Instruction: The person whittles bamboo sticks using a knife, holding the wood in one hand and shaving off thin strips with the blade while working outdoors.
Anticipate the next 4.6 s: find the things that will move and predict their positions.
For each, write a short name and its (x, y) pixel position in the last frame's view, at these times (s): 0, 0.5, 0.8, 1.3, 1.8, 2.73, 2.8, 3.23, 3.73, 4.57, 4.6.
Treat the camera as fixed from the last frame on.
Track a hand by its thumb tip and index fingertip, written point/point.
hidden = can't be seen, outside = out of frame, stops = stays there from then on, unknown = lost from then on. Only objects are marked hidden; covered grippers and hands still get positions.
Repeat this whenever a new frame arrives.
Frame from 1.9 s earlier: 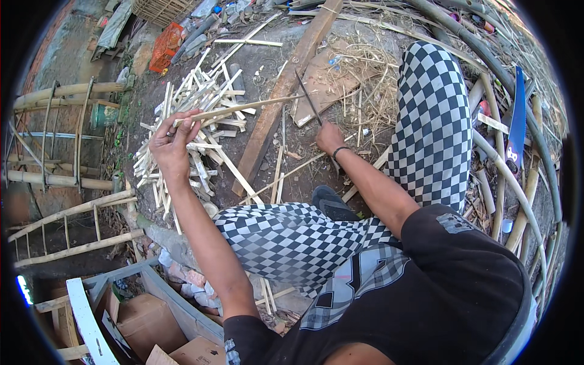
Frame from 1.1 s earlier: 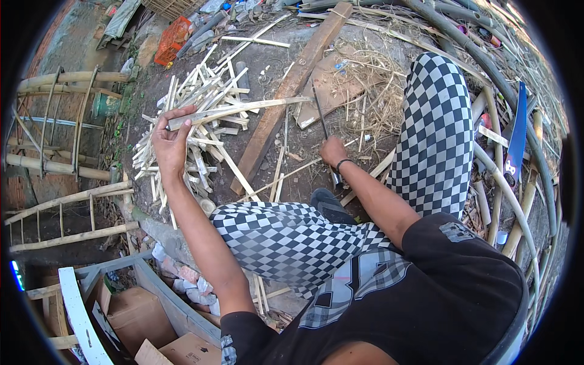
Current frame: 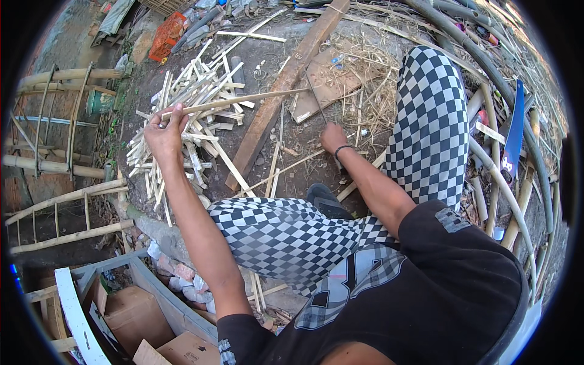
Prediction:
long steel knife: (322, 112) (323, 118) (315, 105) (325, 56) (272, 68) (261, 98) (260, 102) (256, 111) (273, 111) (286, 108) (284, 107)
thin bamboo strip: (232, 100) (229, 101) (228, 79) (283, 87) (278, 96) (226, 94) (226, 96) (234, 107) (241, 108) stops
left hand: (179, 103)/(174, 106) (176, 106)/(173, 108) (151, 121)/(151, 121) (182, 123)/(169, 112) (279, 52)/(283, 30) (162, 67)/(181, 64) (164, 71)/(181, 63) (152, 87)/(179, 94) (153, 89)/(182, 98) (164, 66)/(186, 92) (163, 66)/(183, 94)
right hand: (325, 129)/(327, 128) (323, 131)/(326, 132) (304, 103)/(309, 117) (308, 59)/(312, 71) (274, 101)/(287, 97) (274, 114)/(278, 109) (273, 117)/(275, 112) (268, 126)/(272, 120) (278, 122)/(282, 119) (292, 121)/(297, 126) (291, 121)/(297, 125)

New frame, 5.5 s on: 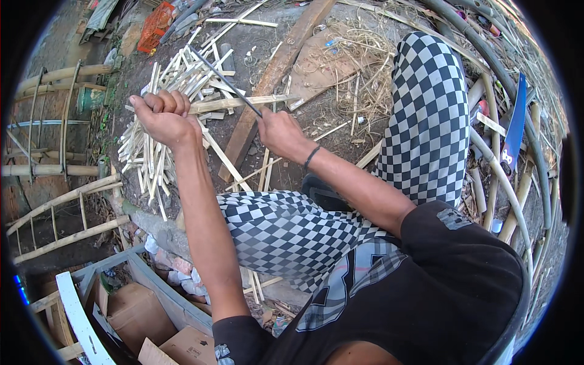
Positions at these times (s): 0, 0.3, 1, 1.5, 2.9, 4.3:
long steel knife: (251, 106) (285, 97) (292, 94) (309, 102) (258, 98) (298, 107)
thin bamboo strip: (224, 104) (231, 100) (224, 96) stops
left hand: (132, 96)/(157, 112) (139, 89)/(163, 104) (136, 86)/(161, 99) (139, 80)/(159, 93) (144, 72)/(161, 96) (143, 82)/(159, 99)
right hand: (263, 119)/(267, 118) (290, 111)/(294, 113) (299, 107)/(303, 109) (319, 117)/(320, 110) (268, 109)/(272, 108) (304, 125)/(306, 121)

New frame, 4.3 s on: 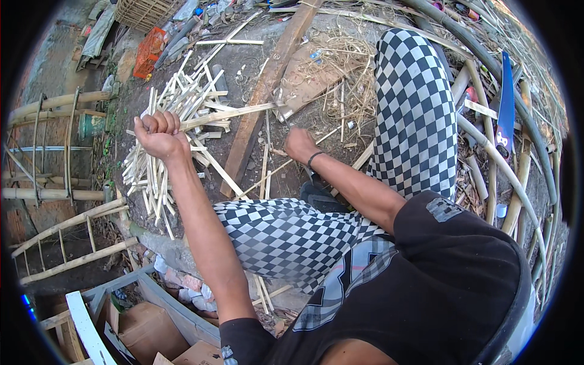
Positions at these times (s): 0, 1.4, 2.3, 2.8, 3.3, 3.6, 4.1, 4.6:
long steel knife: (284, 121) (251, 117) (252, 118) (261, 116) (246, 116) (294, 120) (273, 114) (271, 110)
right hand: (292, 138)/(294, 134) (265, 128)/(268, 125) (268, 130)/(269, 126) (275, 132)/(277, 128) (262, 127)/(266, 125) (298, 135)/(303, 138) (277, 123)/(280, 124) (279, 121)/(281, 123)

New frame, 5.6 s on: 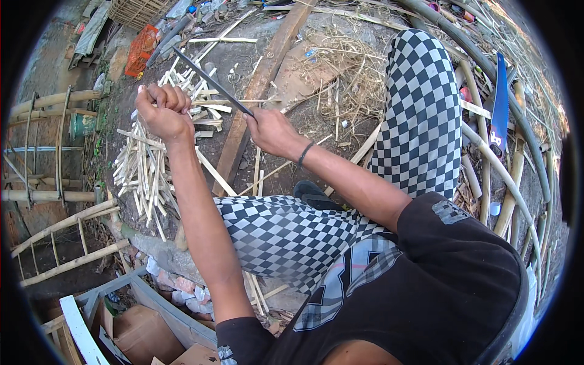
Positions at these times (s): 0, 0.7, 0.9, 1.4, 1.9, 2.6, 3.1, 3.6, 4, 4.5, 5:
long steel knife: (240, 107) (250, 114) (271, 107) (290, 116) (292, 119) (291, 106) (270, 103) (300, 107) (250, 107) (267, 106) (246, 115)
left hand: (141, 84)/(159, 104) (132, 105)/(149, 116) (133, 101)/(149, 113) (134, 103)/(151, 116) (133, 103)/(148, 116) (119, 113)/(149, 114) (134, 114)/(151, 121) (134, 116)/(150, 125) (134, 98)/(150, 114) (134, 104)/(150, 118) (136, 113)/(145, 125)
right hand: (250, 114)/(258, 120) (257, 128)/(261, 127) (278, 123)/(279, 120) (293, 127)/(296, 127) (295, 136)/(298, 134) (290, 118)/(294, 124) (272, 112)/(276, 114) (303, 120)/(304, 120) (258, 114)/(263, 116) (272, 120)/(276, 120) (258, 124)/(260, 126)

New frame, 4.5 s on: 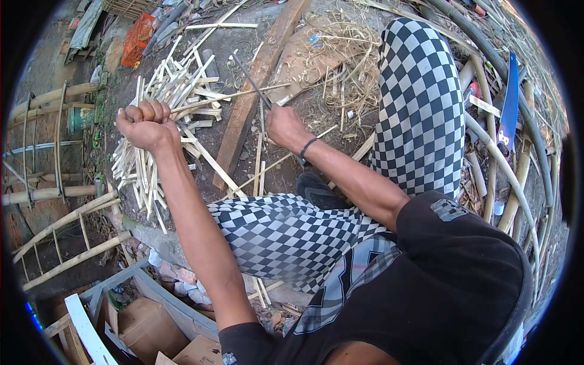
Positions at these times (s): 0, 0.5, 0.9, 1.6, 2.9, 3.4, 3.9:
long steel knife: (265, 99) (243, 109) (280, 100) (231, 113) (299, 97) (284, 97) (258, 100)
left hand: (122, 108)/(139, 121) (125, 116)/(135, 128) (126, 114)/(140, 124) (120, 111)/(137, 134) (127, 104)/(142, 114) (125, 113)/(140, 123) (125, 108)/(140, 125)
right hand: (270, 113)/(275, 112) (255, 118)/(258, 119) (286, 116)/(287, 112) (245, 120)/(251, 120) (297, 119)/(301, 117) (289, 110)/(293, 111) (268, 113)/(271, 113)

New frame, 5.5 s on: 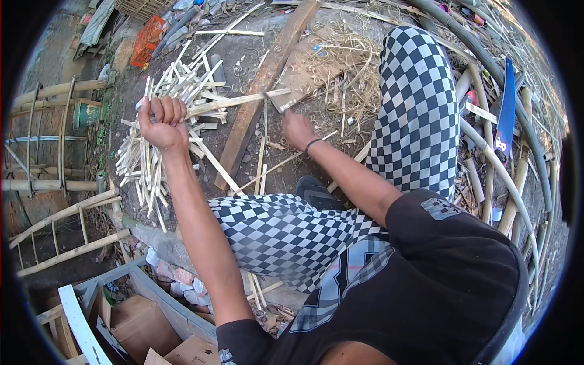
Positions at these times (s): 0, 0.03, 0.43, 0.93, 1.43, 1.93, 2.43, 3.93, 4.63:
long steel knife: (276, 106) (293, 101) (300, 108) (280, 102) (245, 104) (265, 103) (233, 113) (297, 105) (290, 111)
left hand: (145, 97)/(157, 121) (148, 91)/(160, 116) (144, 98)/(154, 122) (124, 100)/(156, 109) (145, 102)/(161, 107) (149, 100)/(161, 105) (146, 108)/(159, 113) (145, 110)/(157, 110) (143, 108)/(155, 108)
right hand: (285, 117)/(289, 118) (296, 113)/(299, 115) (304, 124)/(307, 125) (282, 113)/(287, 118) (256, 114)/(264, 119) (270, 110)/(276, 116) (247, 119)/(255, 123) (301, 116)/(303, 120) (288, 123)/(292, 130)

